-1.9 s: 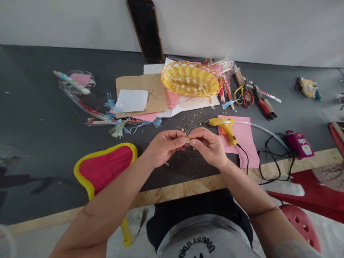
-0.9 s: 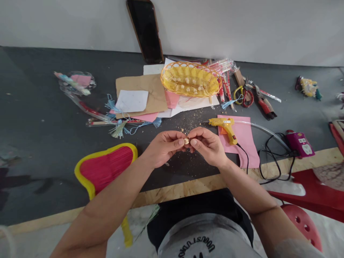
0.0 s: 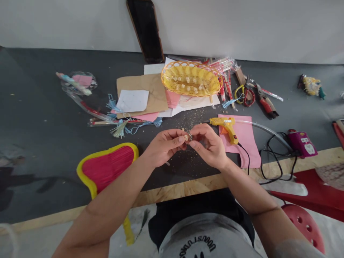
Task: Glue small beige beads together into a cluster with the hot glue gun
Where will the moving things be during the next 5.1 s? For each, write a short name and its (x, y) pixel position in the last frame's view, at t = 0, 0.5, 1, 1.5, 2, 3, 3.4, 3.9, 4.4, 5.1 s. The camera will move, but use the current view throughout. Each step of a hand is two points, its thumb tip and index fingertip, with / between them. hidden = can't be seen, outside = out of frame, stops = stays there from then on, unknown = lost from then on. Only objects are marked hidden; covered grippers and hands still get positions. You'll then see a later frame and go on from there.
right hand: (191, 143)/(190, 136) (188, 143)/(189, 143) (191, 141)/(191, 145) (210, 127)/(208, 140) (194, 137)/(190, 140) (194, 139)/(190, 141) (195, 136)/(194, 140) (199, 132)/(199, 134) (191, 139)/(187, 137) (189, 141)/(186, 140)

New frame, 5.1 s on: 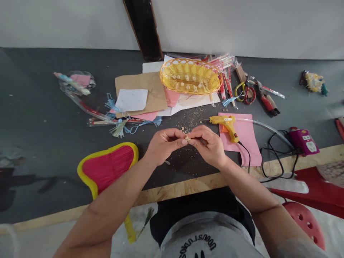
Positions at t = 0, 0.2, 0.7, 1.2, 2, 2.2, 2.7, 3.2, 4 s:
right hand: (188, 140)/(186, 139) (188, 140)/(186, 139) (188, 140)/(186, 139) (189, 140)/(186, 138) (190, 141)/(187, 135) (190, 138)/(187, 135) (187, 142)/(186, 130) (189, 141)/(184, 134) (189, 141)/(186, 138)

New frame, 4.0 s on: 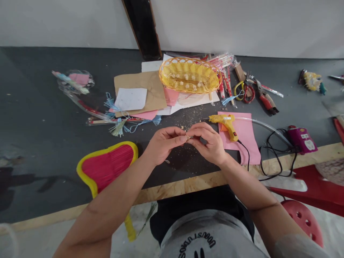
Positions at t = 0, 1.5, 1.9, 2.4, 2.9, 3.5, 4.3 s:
small beige bead cluster: (188, 137) (186, 137) (188, 137) (187, 138) (193, 132) (187, 137) (184, 134)
left hand: (189, 138)/(186, 136) (186, 137)/(182, 139) (183, 133)/(185, 138) (186, 136)/(184, 138) (189, 139)/(184, 142) (188, 138)/(186, 140) (186, 137)/(186, 136)
right hand: (189, 140)/(185, 137) (185, 142)/(185, 132) (188, 140)/(185, 137) (187, 142)/(184, 136) (193, 135)/(191, 130) (187, 141)/(182, 136) (195, 134)/(189, 121)

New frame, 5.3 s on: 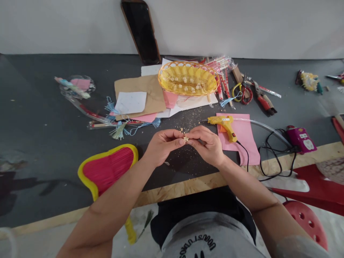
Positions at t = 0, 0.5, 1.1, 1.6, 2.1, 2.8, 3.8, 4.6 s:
small beige bead cluster: (185, 138) (186, 139) (185, 139) (187, 138) (186, 136) (208, 80) hidden hidden
left hand: (187, 141)/(185, 139) (187, 145)/(184, 140) (187, 142)/(183, 144) (186, 139)/(184, 141) (191, 140)/(188, 136) (182, 130)/(179, 132) (181, 131)/(180, 134) (183, 123)/(181, 115)
right hand: (187, 141)/(183, 138) (187, 141)/(184, 138) (185, 142)/(181, 139) (186, 141)/(184, 138) (186, 139)/(185, 133) (209, 82)/(207, 79) (194, 73)/(190, 74) (173, 119)/(168, 119)

